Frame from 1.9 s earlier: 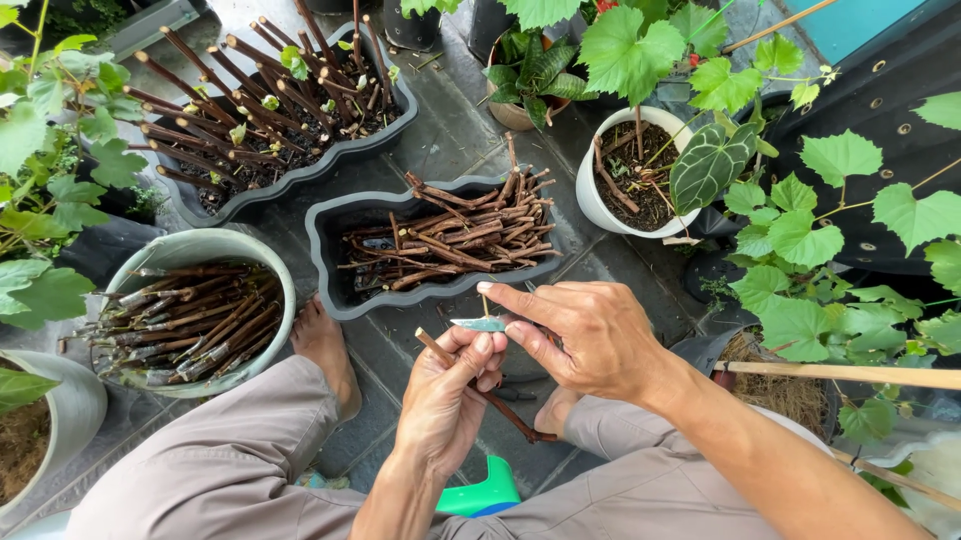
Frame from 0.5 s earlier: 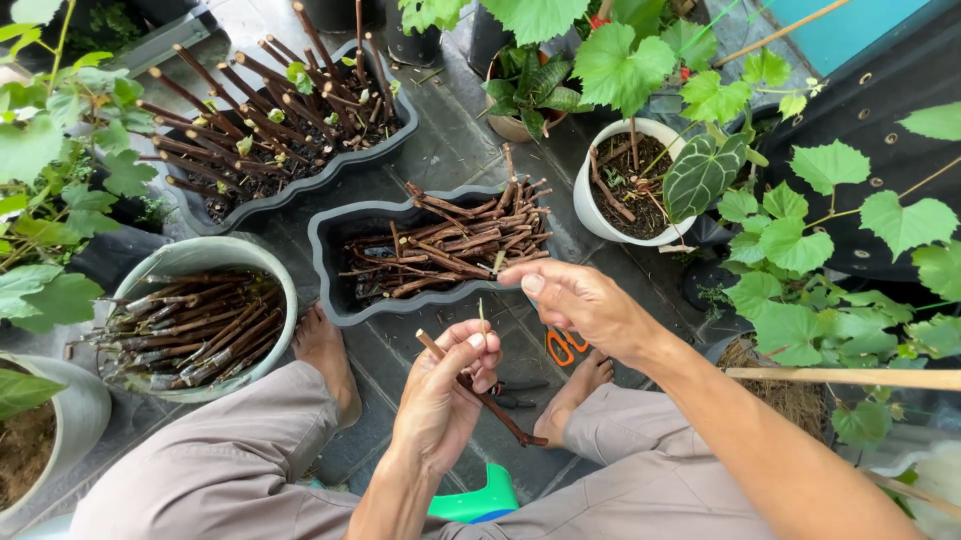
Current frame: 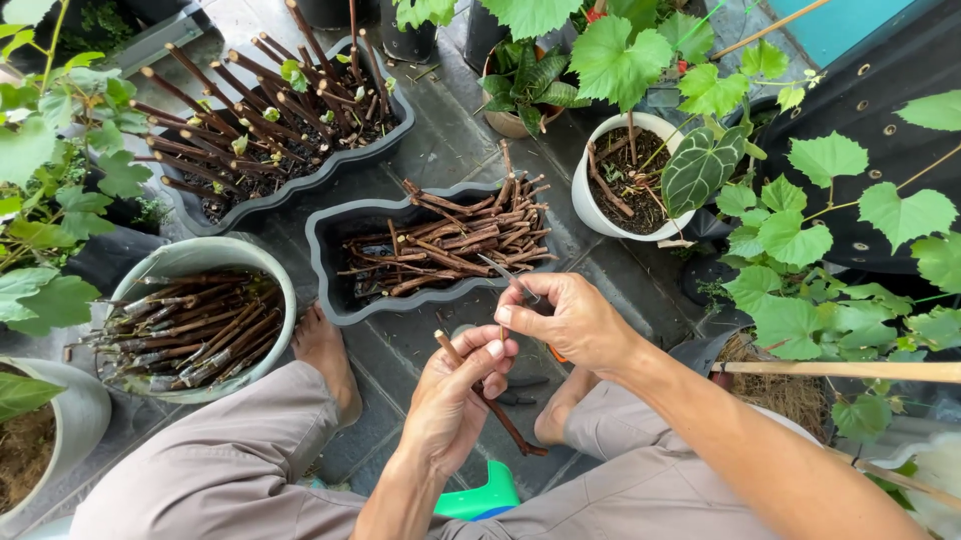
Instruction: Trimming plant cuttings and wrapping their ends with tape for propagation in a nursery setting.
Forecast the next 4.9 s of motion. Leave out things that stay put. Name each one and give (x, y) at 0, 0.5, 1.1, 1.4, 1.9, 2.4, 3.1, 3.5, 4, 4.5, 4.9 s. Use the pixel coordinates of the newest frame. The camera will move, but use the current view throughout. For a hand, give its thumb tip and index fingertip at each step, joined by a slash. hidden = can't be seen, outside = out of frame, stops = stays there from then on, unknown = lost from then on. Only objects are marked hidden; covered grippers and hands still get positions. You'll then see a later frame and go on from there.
small thin bud twig: (503, 330) (478, 312) (480, 314) (489, 319) (478, 311) (482, 319) (497, 327) (478, 317) (475, 319) (479, 322) (482, 325)
black-handled grafting knife: (526, 289) (501, 324) (503, 324) (517, 298) (503, 322) (504, 318) (521, 301) (507, 321) (506, 328) (536, 284) (510, 326)
left hand: (503, 345)/(503, 336) (478, 336)/(481, 329) (479, 337)/(481, 340) (489, 346)/(490, 337) (480, 338)/(479, 340) (482, 340)/(483, 333) (493, 341)/(492, 330) (475, 333)/(476, 334) (474, 340)/(468, 345) (479, 337)/(486, 321) (479, 333)/(480, 327)
right hand: (498, 309)/(507, 319) (506, 332)/(474, 285) (505, 325)/(479, 288) (517, 301)/(489, 268) (504, 328)/(478, 287) (504, 322)/(478, 285) (505, 315)/(509, 323) (508, 325)/(484, 303) (502, 331)/(483, 306) (515, 301)/(517, 297) (502, 343)/(499, 335)

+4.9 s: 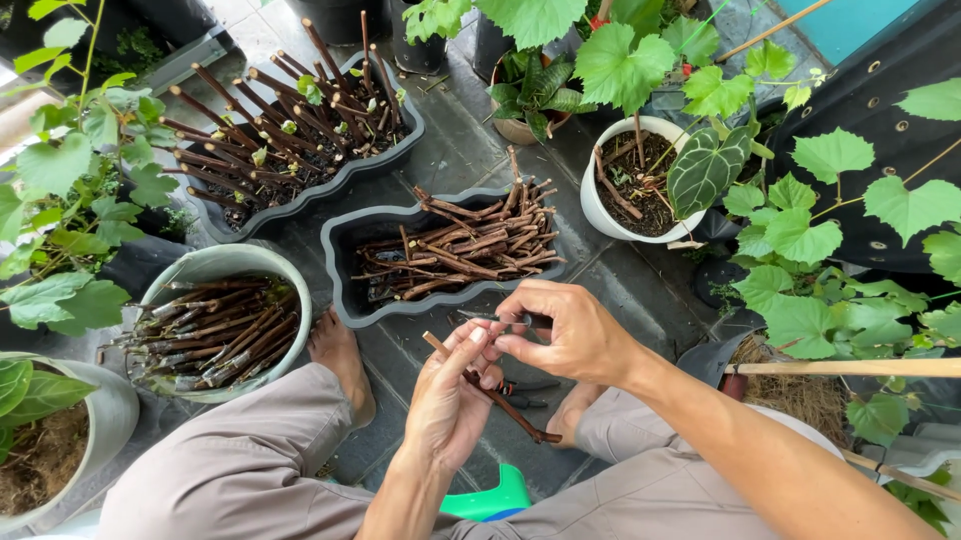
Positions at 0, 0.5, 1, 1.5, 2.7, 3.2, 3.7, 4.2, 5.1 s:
brown woody vine cutting: (485, 390) (482, 391) (483, 395) (493, 410) (492, 405) (490, 408) (488, 408) stops
small thin bud twig: (487, 323) (491, 326) (495, 325) (501, 315) (507, 320) (509, 323) (511, 325) (511, 330) (511, 336)
black-handled grafting knife: (514, 324) (518, 318) (529, 308) (541, 292) (551, 302) (552, 306) (552, 310) stops
left hand: (484, 332)/(486, 326) (485, 332)/(484, 326) (489, 332)/(487, 326) (479, 342)/(476, 337) (487, 332)/(501, 320) (496, 335)/(506, 326) (500, 339)/(510, 336) (503, 342)/(510, 345) (505, 344)/(517, 362)
right hand: (506, 341)/(503, 333) (500, 324)/(503, 326) (503, 319)/(501, 327) (514, 300)/(514, 307) (516, 301)/(519, 313) (513, 310)/(516, 320) (516, 315)/(518, 324) (515, 323)/(516, 330) (514, 322)/(522, 333)

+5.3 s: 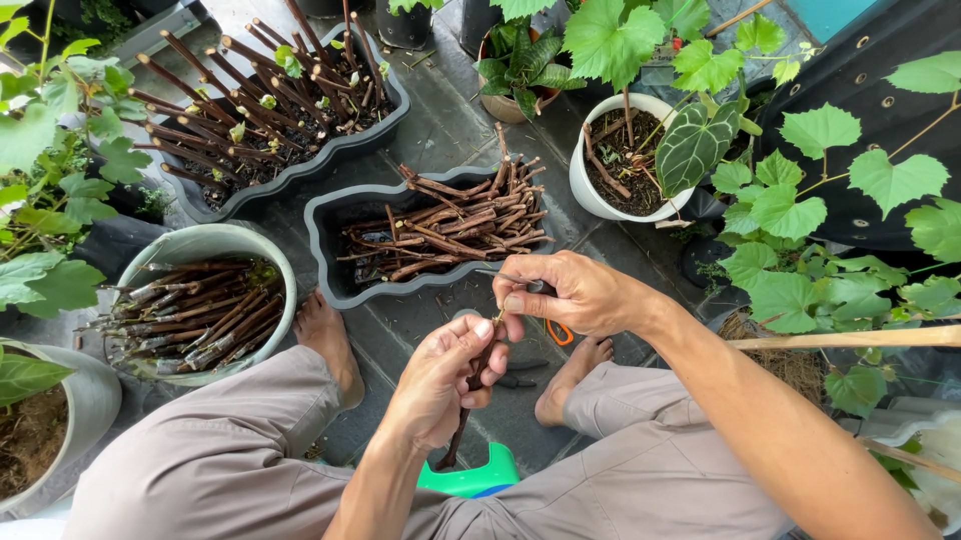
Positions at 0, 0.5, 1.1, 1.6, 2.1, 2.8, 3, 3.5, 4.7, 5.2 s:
brown woody vine cutting: (470, 390) (463, 382) (409, 375) (397, 373) (390, 382) (366, 310) (387, 276) (411, 263) (352, 243) (352, 248)
small thin bud twig: (500, 314) (489, 306) (399, 294) (381, 294) (364, 298) (413, 194) (428, 148) (443, 164) hidden hidden
black-handled grafting knife: (536, 285) (539, 280) (510, 308) (485, 342) stops
white tape roll: hidden hidden (460, 320) (460, 320) (450, 320) (498, 240) (491, 193) (477, 152) (471, 169) (471, 193)
left hand: (493, 323)/(506, 339) (480, 317)/(488, 333) (396, 309)/(408, 318) (378, 307)/(394, 314) (364, 312)/(381, 315) (402, 217)/(434, 228) (416, 181)/(442, 191) (435, 187)/(459, 195) (470, 222)/(455, 217) (474, 241)/(458, 233)
right hand: (502, 303)/(510, 314) (506, 293)/(503, 283) (506, 315)/(512, 306) (455, 355)/(467, 316) (451, 331)/(458, 324) (513, 208)/(495, 218) (496, 211)/(489, 197) (483, 206)/(479, 183) (515, 191)/(504, 182) (502, 201)/(502, 209)

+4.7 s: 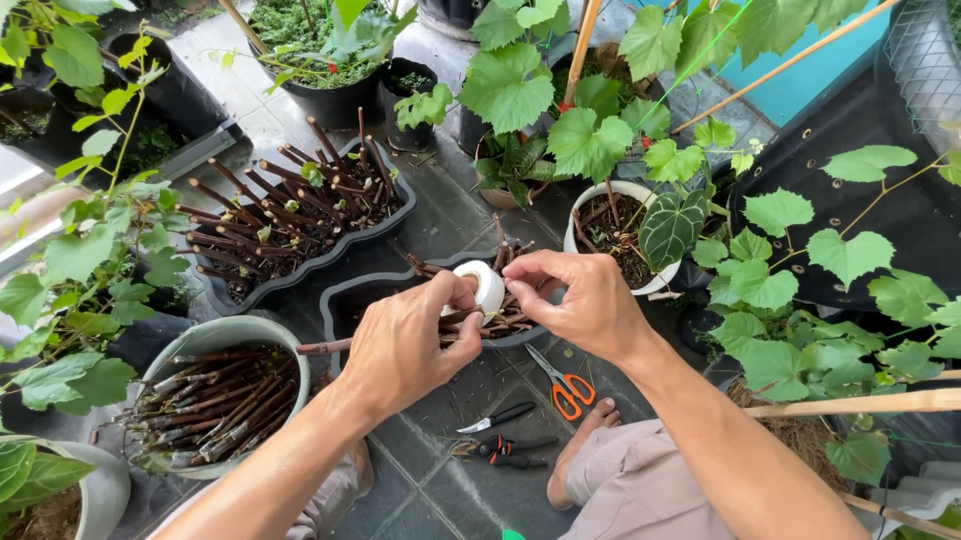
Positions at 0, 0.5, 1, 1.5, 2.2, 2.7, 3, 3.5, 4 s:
brown woody vine cutting: (375, 337) (374, 342) (376, 342) (438, 329) (437, 341) (425, 334) (414, 327) (422, 343) (410, 342)
white tape roll: (478, 289) (478, 307) (485, 310) (490, 291) (500, 292) (503, 292) (493, 293) (507, 294) (491, 287)
left hand: (476, 315)/(464, 311) (481, 330)/(466, 324) (478, 325)/(463, 319) (462, 286)/(463, 288) (463, 288)/(465, 274) (460, 280)/(469, 274) (484, 297)/(485, 292) (493, 336)/(489, 332) (470, 316)/(470, 312)
right hand: (514, 286)/(504, 279) (504, 295)/(504, 301) (513, 293)/(508, 290) (481, 306)/(490, 302) (503, 312)/(503, 291) (493, 300)/(501, 294) (492, 319)/(486, 300) (492, 290)/(494, 296) (490, 321)/(491, 308)

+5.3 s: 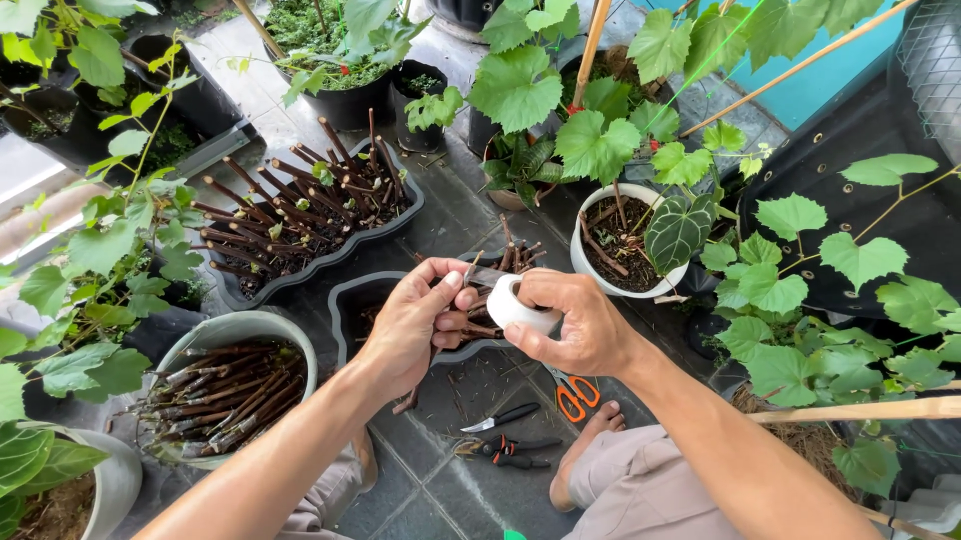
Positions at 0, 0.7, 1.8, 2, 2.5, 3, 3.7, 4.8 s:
brown woody vine cutting: (432, 343) (443, 336) (445, 330) (444, 320) (456, 315) (452, 329) stops
white tape roll: (521, 306) (527, 306) (546, 285) (546, 283) (531, 282) (521, 291) (525, 298) (531, 303)
right hand: (503, 323)/(539, 329) (505, 321)/(542, 329) (529, 298)/(562, 309) (530, 295)/(561, 307) (524, 269)/(538, 291) (508, 301)/(527, 315) (507, 308)/(532, 322) (509, 322)/(543, 320)

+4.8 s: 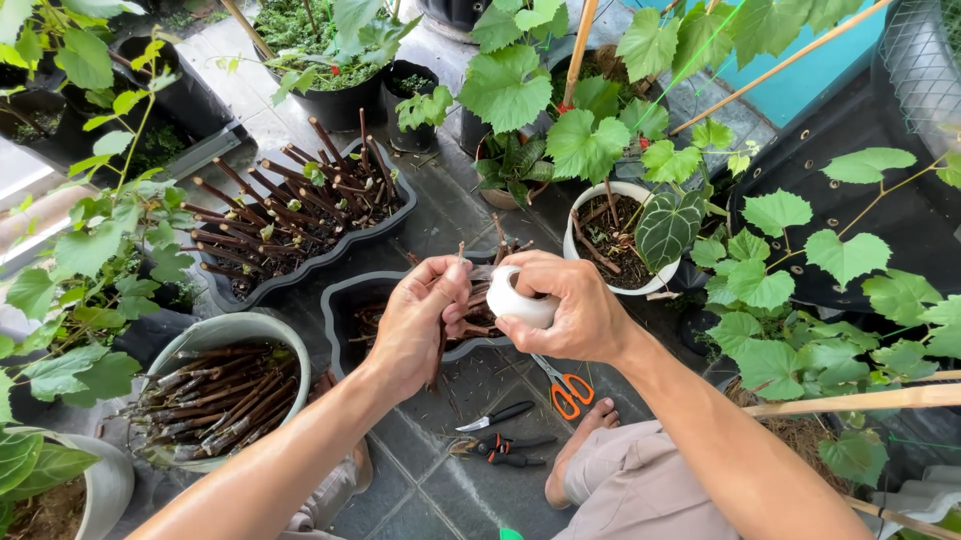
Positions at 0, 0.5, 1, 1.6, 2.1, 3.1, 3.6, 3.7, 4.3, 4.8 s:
brown woody vine cutting: (443, 327) (441, 326) (395, 309) (433, 331) (436, 326) (437, 322) (448, 328) (447, 327) (432, 333) (421, 361)
small thin bud twig: (461, 249) (470, 256) (389, 227) (459, 266) (469, 274) (461, 270) (476, 281) hidden hidden hidden
white tape roll: (521, 299) (522, 300) (570, 276) (533, 320) (511, 327) (514, 287) (495, 299) (494, 299) (501, 296) (492, 298)
left hand: (458, 265)/(468, 267) (453, 267)/(470, 274) (391, 240)/(405, 242) (469, 294)/(466, 290) (465, 294)/(465, 295) (457, 296)/(473, 295) (458, 299)/(473, 290) (460, 293)/(472, 292) (469, 299)/(470, 306) (491, 340)/(486, 344)
right hand: (500, 318)/(534, 316) (505, 322)/(535, 318) (563, 293)/(588, 299) (511, 321)/(492, 286) (482, 334)/(473, 277) (532, 263)/(521, 287) (497, 296)/(513, 312) (496, 296)/(514, 311) (503, 327)/(503, 318) (482, 304)/(484, 303)

